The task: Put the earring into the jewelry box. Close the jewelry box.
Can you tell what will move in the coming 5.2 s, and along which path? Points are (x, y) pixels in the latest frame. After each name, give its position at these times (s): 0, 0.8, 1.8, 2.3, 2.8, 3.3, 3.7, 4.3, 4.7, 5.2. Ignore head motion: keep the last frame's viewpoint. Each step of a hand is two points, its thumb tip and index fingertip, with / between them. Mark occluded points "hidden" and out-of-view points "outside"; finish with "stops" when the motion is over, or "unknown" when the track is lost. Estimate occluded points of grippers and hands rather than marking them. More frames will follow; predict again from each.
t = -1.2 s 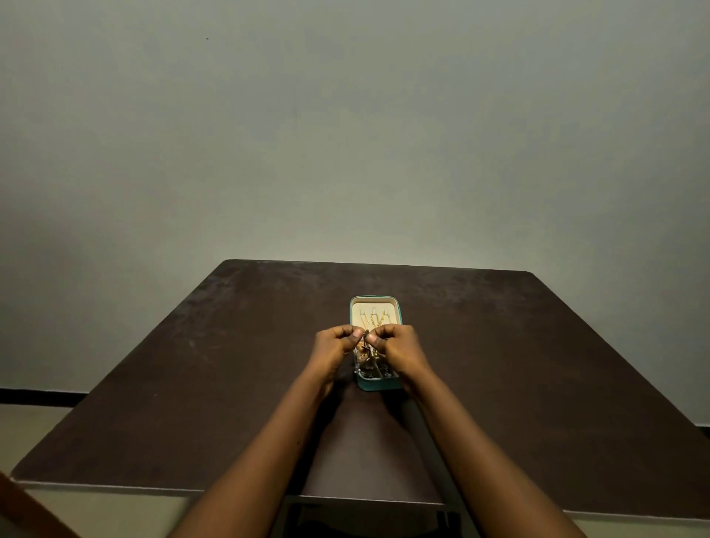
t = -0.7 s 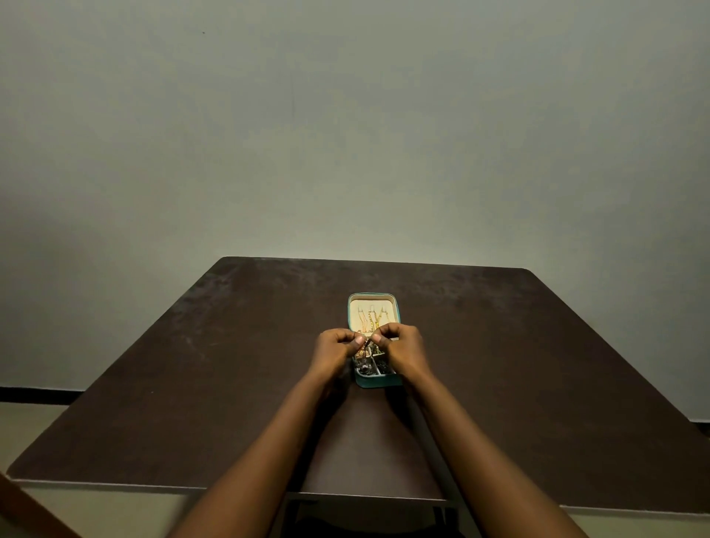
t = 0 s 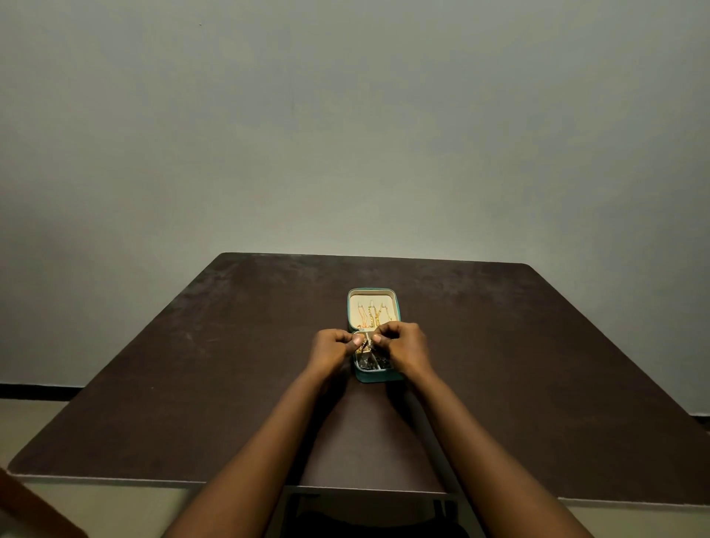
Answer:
small metal earring: (366, 345) (367, 361) hidden hidden hidden hidden hidden hidden hidden hidden
turquoise jewelry box: (375, 335) (375, 335) (378, 339) (380, 334) (382, 336) (386, 350) stops
left hand: (358, 342)/(362, 348) (357, 361)/(360, 350) (345, 315)/(352, 317) (350, 309)/(354, 302) (349, 312)/(358, 300) (361, 329)/(363, 326) (361, 342)/(351, 327) (345, 330)/(357, 322) (351, 339)/(368, 336) (350, 326)/(348, 325)
right hand: (374, 338)/(373, 337) (374, 361)/(373, 353) (401, 312)/(394, 318) (405, 304)/(399, 298) (412, 316)/(405, 300) (412, 350)/(407, 328) (419, 363)/(402, 341) (394, 340)/(405, 334) (386, 357)/(388, 323) (386, 368)/(386, 320)

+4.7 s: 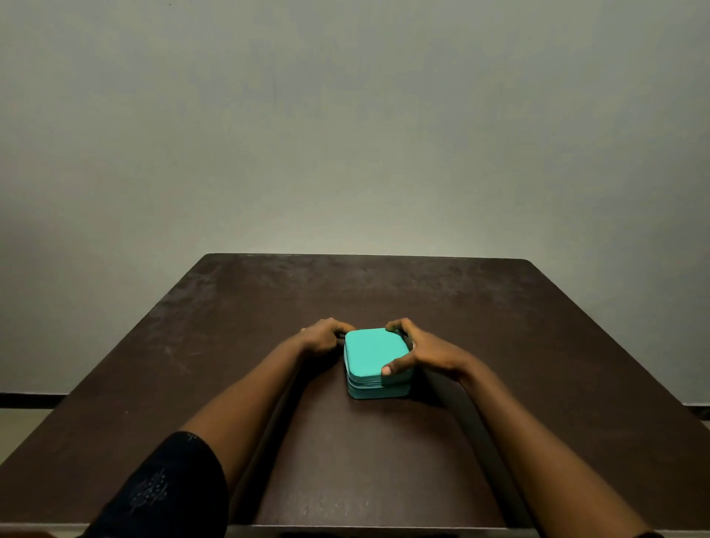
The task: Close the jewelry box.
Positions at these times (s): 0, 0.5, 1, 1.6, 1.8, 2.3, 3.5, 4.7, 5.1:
left hand: (345, 348)/(363, 344) (344, 335)/(341, 333) (335, 355)/(336, 358) (357, 385)/(357, 392) (375, 393)/(367, 391) (353, 331)/(348, 317) (373, 337)/(364, 318) (378, 337)/(364, 319) (353, 330)/(351, 335)
right hand: (382, 370)/(384, 331) (382, 382)/(381, 328) (377, 378)/(385, 328) (375, 376)/(389, 327) (377, 380)/(388, 325) (377, 372)/(414, 353) (425, 377)/(425, 381) (409, 335)/(404, 331) (409, 364)/(409, 340)

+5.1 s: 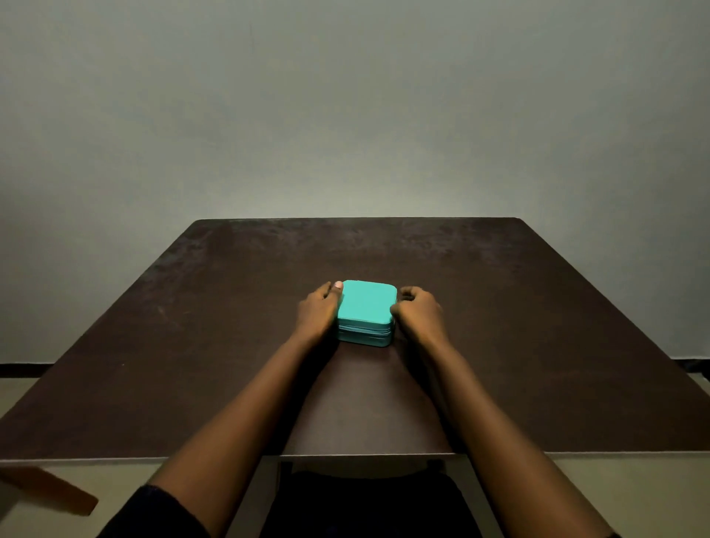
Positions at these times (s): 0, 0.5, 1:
turquoise jewelry box: (366, 312) (363, 289) (363, 258)
left hand: (338, 284)/(338, 290) (339, 278)/(335, 282) (344, 251)/(342, 258)
right hand: (394, 314)/(395, 293) (381, 313)/(382, 281) (373, 275)/(377, 250)

